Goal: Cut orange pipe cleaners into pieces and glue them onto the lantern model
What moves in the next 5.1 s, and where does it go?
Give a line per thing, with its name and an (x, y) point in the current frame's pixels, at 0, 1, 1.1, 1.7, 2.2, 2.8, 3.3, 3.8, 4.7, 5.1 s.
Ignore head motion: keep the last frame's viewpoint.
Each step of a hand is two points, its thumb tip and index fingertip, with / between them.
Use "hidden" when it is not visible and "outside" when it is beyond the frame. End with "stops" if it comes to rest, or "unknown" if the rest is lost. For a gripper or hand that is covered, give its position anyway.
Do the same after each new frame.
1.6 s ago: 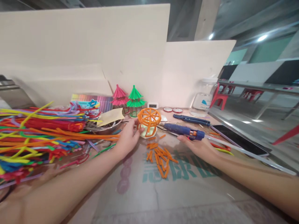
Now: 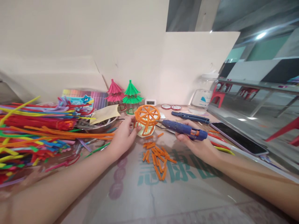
blue hot glue gun: (184, 130) (183, 130) (184, 130) (183, 130) (185, 129) (184, 128) (184, 126) (163, 106) (164, 109) (164, 109)
right hand: (176, 134)/(178, 132) (175, 135)/(177, 131) (175, 134)/(177, 131) (174, 134)/(175, 131) (176, 134)/(178, 132) (175, 134)/(178, 132) (177, 130)/(177, 134) (163, 110)/(164, 111) (170, 128)/(169, 128) (163, 135)/(162, 138)

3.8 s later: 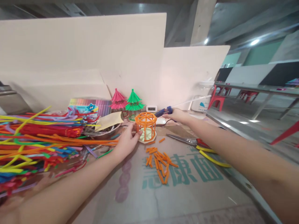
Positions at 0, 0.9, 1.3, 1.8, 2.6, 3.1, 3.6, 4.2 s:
short orange pipe cleaner piece: (162, 140) (162, 140) (163, 140) (164, 126) (161, 137) (162, 135) (163, 133) (165, 127)
right hand: (164, 116)/(165, 116) (172, 133)/(171, 132) (165, 140)/(164, 142) (167, 126)/(167, 124) (164, 137)/(160, 138) (165, 137)/(163, 139) (164, 132)/(162, 132) (165, 129)/(165, 128)

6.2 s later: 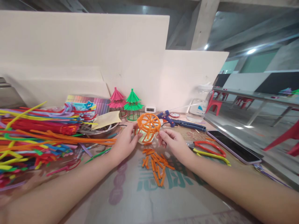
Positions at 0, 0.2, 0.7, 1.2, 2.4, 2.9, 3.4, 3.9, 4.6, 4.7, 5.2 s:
right hand: (159, 131)/(157, 139) (158, 133)/(159, 141) (158, 133)/(161, 142) (161, 141)/(157, 126) (162, 139)/(162, 133) (162, 145)/(158, 132) (163, 144)/(160, 133) (161, 144)/(159, 133) (161, 143)/(160, 133) (162, 143)/(162, 137) (163, 140)/(161, 132)

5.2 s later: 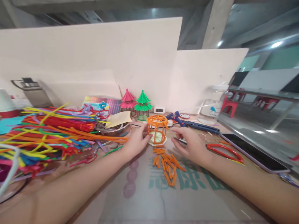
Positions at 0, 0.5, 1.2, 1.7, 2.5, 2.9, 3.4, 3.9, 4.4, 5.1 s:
blue hot glue gun: (174, 117) (174, 117) (174, 117) (174, 117) (174, 117) (174, 117) (174, 117) (177, 113) (196, 130) (188, 140)
right hand: (174, 139)/(172, 132) (174, 140)/(171, 130) (177, 133)/(175, 141) (173, 136)/(173, 145) (176, 133)/(182, 142) (182, 127)/(184, 125) (178, 127)/(177, 121) (177, 121)/(176, 121) (187, 135)/(185, 138) (178, 145)/(181, 143)

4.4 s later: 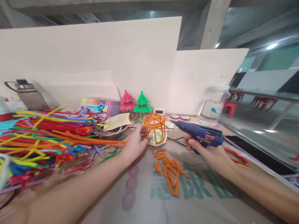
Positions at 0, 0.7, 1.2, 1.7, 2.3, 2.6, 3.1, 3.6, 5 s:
blue hot glue gun: (200, 134) (192, 145) (194, 145) (192, 146) (193, 143) (194, 143) (194, 145) (192, 146) (191, 145)
right hand: (190, 140)/(187, 142) (181, 150)/(183, 148) (182, 149)/(190, 149) (180, 149)/(185, 146) (180, 148)/(187, 145) (180, 148)/(186, 145) (181, 149)/(186, 145) stops

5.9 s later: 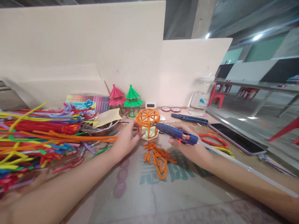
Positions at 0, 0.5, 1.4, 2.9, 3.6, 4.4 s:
blue hot glue gun: (177, 133) (180, 130) (165, 112) stops
short orange pipe cleaner piece: hidden hidden (154, 141) (154, 125) (153, 125) (151, 128)
right hand: (167, 139)/(170, 132) (171, 136)/(174, 130) (175, 121)/(177, 118) (154, 123)/(152, 132) (153, 127)/(154, 138) (151, 128)/(151, 140)

